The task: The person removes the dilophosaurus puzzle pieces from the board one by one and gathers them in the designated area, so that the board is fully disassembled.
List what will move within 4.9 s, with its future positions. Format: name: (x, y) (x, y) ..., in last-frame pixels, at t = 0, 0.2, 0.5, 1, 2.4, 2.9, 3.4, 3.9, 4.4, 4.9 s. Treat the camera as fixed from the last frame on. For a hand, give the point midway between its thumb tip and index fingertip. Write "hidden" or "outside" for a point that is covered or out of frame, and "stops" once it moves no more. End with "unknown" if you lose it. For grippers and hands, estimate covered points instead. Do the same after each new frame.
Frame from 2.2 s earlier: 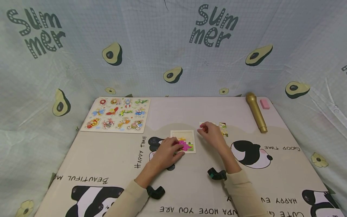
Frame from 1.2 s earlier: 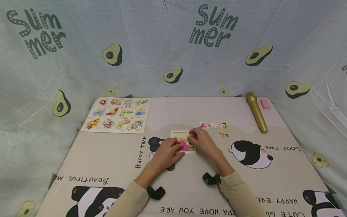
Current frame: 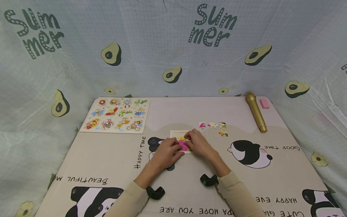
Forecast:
pink and yellow puzzle piece: (183, 140) (183, 140) (183, 140) (187, 138) (214, 132) stops
right hand: (183, 140) (183, 140) (182, 139) (186, 135) (214, 129) (214, 131) (213, 133) (206, 128) (193, 130) (182, 134)

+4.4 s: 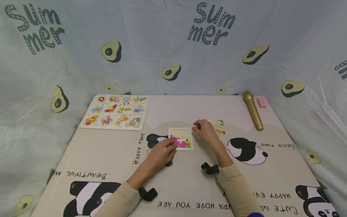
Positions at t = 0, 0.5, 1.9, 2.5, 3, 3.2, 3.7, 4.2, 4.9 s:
pink and dark green puzzle piece: (173, 137) (173, 137) (174, 137) (174, 137) (174, 136) (174, 135) (182, 131) (192, 128) (200, 130)
right hand: (191, 127) (180, 131) (175, 137) (173, 137) (173, 136) (174, 134) (182, 129) (194, 126) (202, 129)

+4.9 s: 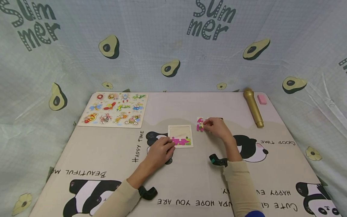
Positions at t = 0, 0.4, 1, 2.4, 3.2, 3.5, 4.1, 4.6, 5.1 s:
right hand: (202, 126) (203, 126) (200, 129) (188, 136) (186, 142) (186, 141) (186, 141) (186, 140) (190, 136)

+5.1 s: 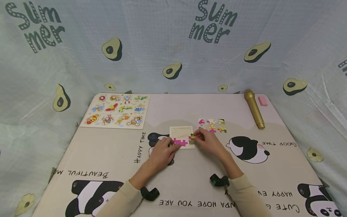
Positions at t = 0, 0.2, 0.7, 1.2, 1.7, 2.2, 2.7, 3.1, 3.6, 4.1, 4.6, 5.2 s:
green, yellow and pink corner puzzle piece: (192, 139) (196, 137) (211, 136) (221, 137) (225, 138) stops
right hand: (191, 138) (196, 137) (211, 135) (222, 135) (226, 136) (223, 139) (223, 139) (222, 135) (208, 128) (193, 129) (186, 134) (182, 142)

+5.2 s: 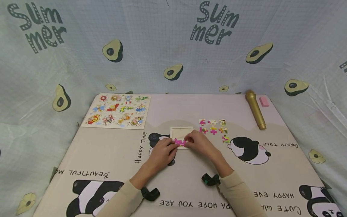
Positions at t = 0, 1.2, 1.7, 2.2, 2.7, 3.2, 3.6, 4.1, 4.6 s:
mostly magenta puzzle piece: (183, 143) (183, 143) (184, 141) (190, 137) (200, 132) (212, 134) (213, 137) stops
right hand: (183, 143) (182, 141) (184, 140) (190, 135) (200, 131) (212, 132) (214, 134) (215, 136) (213, 139)

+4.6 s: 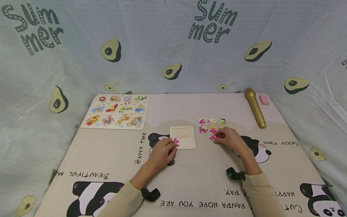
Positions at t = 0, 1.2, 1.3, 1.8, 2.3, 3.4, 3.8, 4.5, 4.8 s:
right hand: (212, 139) (196, 130) (193, 131) (183, 135) (178, 139) (174, 142) (174, 142) (173, 140) (177, 137)

